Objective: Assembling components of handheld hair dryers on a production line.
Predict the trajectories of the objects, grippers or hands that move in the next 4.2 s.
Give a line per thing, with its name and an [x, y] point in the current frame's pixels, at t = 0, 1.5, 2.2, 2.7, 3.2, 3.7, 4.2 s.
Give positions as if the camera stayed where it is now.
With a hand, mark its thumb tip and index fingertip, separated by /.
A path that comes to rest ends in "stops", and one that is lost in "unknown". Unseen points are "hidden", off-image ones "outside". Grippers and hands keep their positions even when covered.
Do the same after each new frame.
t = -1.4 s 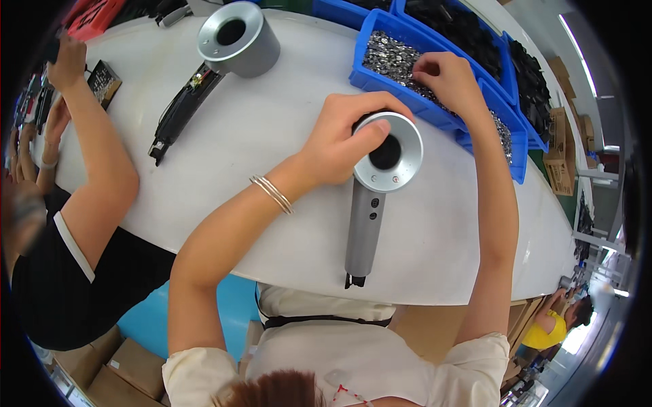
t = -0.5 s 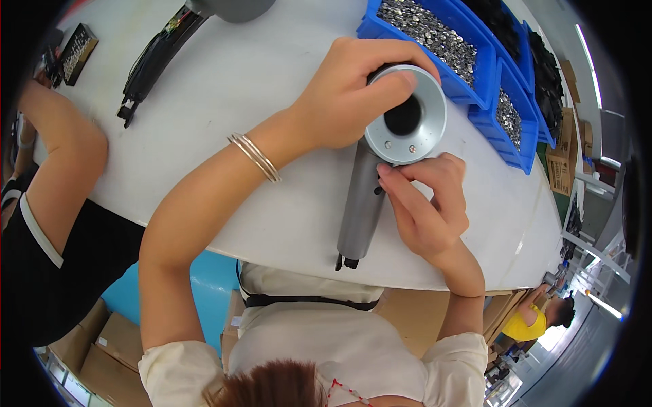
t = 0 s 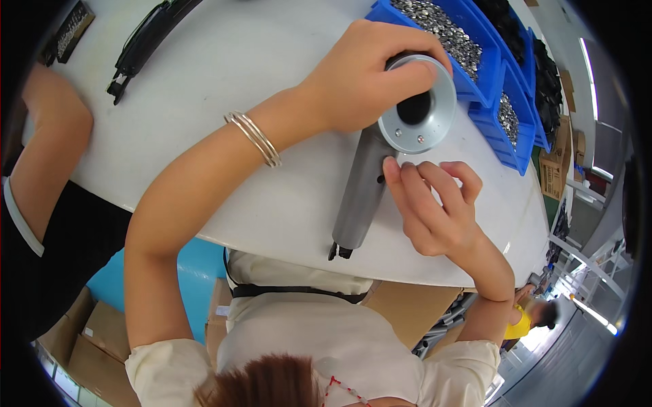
gray hair dryer: [383, 146] [399, 152] [415, 174] [414, 176] [418, 172] [416, 188] [534, 231]
larger silver button: hidden [417, 169] [440, 180] [440, 181] [440, 181] hidden hidden
small silver button: hidden hidden [443, 174] [421, 189] hidden hidden hidden
left hand: [436, 78]/[442, 78] [414, 72]/[427, 70] [437, 96]/[426, 85] [441, 97]/[428, 87] [445, 92]/[429, 88] [461, 146]/[441, 97] [314, 101]/[307, 38]
right hand: [406, 175]/[402, 170] [495, 101]/[494, 97] [450, 181]/[444, 173] [416, 198]/[427, 188] [417, 194]/[428, 187] [415, 194]/[402, 171] [528, 243]/[519, 226]

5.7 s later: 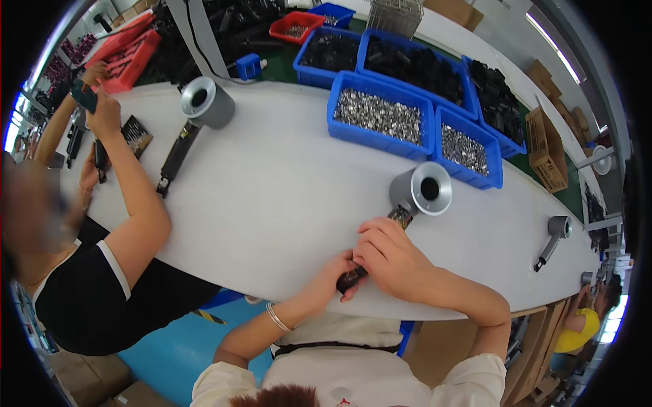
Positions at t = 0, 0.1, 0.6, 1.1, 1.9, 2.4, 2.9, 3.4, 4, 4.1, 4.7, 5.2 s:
gray hair dryer with black inner handle: [402, 214] [401, 213] [395, 211] [390, 213] [394, 209] [391, 212] [343, 208] [329, 189] [342, 120] [369, 100] [374, 74] [418, 106]
gray handle sleeve: hidden hidden hidden hidden hidden hidden hidden hidden [535, 324] [535, 297] [431, 243] [417, 216]
left hand: [352, 266]/[365, 272] [353, 263]/[364, 269] [360, 261]/[372, 267] [359, 262]/[372, 266] [357, 260]/[364, 245] [360, 279]/[365, 242] [339, 260]/[342, 240] [343, 253]/[340, 232] [392, 246]/[395, 204] [419, 222]/[424, 182] [411, 161]/[405, 123] [424, 165]/[412, 119]
right hand: [362, 271]/[363, 260] [364, 268]/[363, 258] [371, 273]/[371, 261] [364, 268]/[369, 261] [374, 263]/[379, 262] [377, 268]/[381, 268] [391, 264]/[394, 265] [497, 334]/[499, 339] [546, 327]/[540, 315] [541, 308]/[543, 288] [448, 238]/[443, 210] [394, 210]/[414, 185]

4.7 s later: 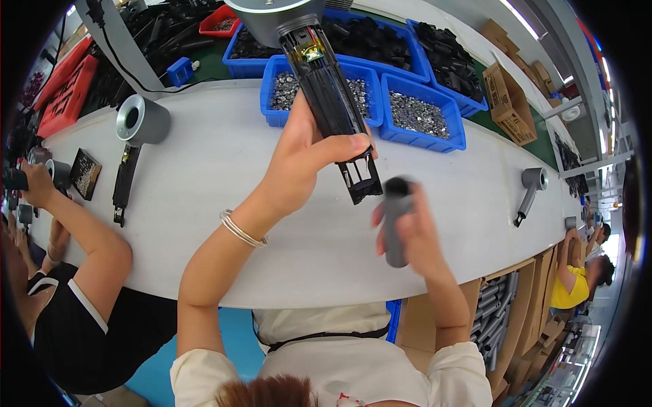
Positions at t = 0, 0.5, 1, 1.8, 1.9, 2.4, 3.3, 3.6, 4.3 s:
gray hair dryer with black inner handle: [308, 49] [362, 75] [322, 184] [333, 179] [324, 183] [327, 199] [325, 189] stops
gray handle sleeve: [397, 222] [377, 196] [347, 232] [340, 247] [323, 252] [316, 258] stops
black plastic switch cover: hidden hidden hidden hidden hidden hidden [372, 192] [329, 198] [324, 199]
left hand: [357, 140]/[346, 97] [373, 142]/[353, 91] [250, 86]/[296, 82] [328, 179]/[340, 172] [327, 188]/[335, 175] [327, 210]/[329, 190] [317, 194]/[328, 182] [317, 193]/[328, 185] [321, 191]/[326, 183]
right hand: [415, 215]/[405, 183] [350, 193]/[368, 162] [331, 248]/[341, 217] [324, 250]/[330, 216] [332, 249]/[333, 218] [396, 59]/[398, 53] [376, 198]/[376, 190] [340, 200]/[340, 220] [329, 195]/[347, 223]

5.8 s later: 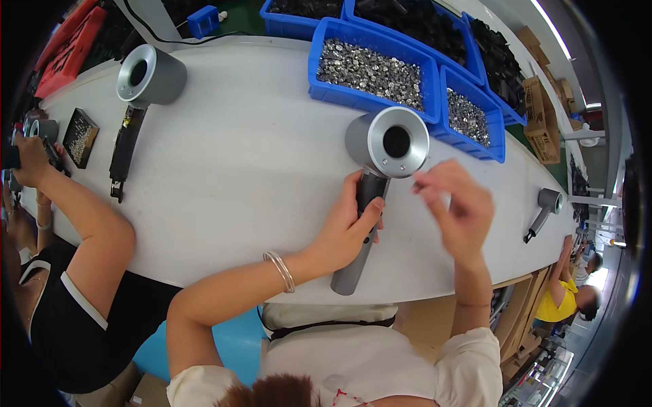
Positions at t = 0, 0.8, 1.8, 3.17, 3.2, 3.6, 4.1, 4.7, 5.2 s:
gray hair dryer with black inner handle: [374, 183] [381, 194] [339, 193] [343, 199] [340, 199] [335, 195] [342, 202] [354, 207] [367, 208]
gray handle sleeve: [354, 259] [387, 242] [348, 233] [338, 237] [336, 237] [336, 236] [356, 241] [375, 233] [386, 231]
black plastic switch cover: [372, 191] [384, 205] hidden hidden hidden hidden hidden hidden hidden
larger silver button: hidden hidden hidden [355, 204] [354, 205] [352, 207] [350, 209] [364, 207] [378, 207]
left hand: [382, 202]/[376, 180] [358, 202]/[351, 160] [332, 138]/[344, 118] [342, 137]/[359, 120] [342, 137]/[358, 121] [339, 128]/[356, 115] [320, 141]/[334, 125] [322, 129]/[338, 137] [329, 135]/[335, 146]
right hand: [430, 173]/[427, 156] [364, 257]/[379, 218] [356, 208]/[361, 190] [363, 221]/[354, 206] [364, 226]/[354, 206] [365, 221]/[351, 201] [450, 116]/[449, 109] [409, 212]/[400, 199] [395, 215]/[393, 201]

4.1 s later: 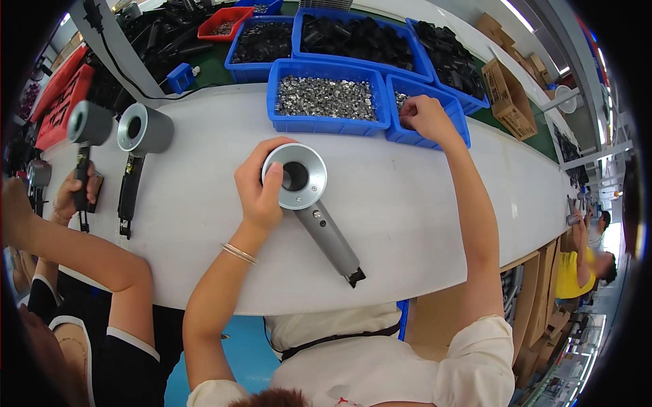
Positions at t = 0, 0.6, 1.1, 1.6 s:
gray hair dryer with black inner handle: [309, 209] [319, 210] [328, 208] [326, 215]
gray handle sleeve: [328, 240] [342, 229] [349, 225] [332, 226]
larger silver button: [317, 214] [328, 209] [338, 206] hidden
left hand: [278, 161]/[291, 147] [277, 150]/[297, 156] [283, 154]/[294, 163] [275, 161]/[278, 170]
right hand: [407, 115]/[405, 110] [375, 208]/[365, 198] [364, 213]/[359, 201] [345, 223]/[336, 214]

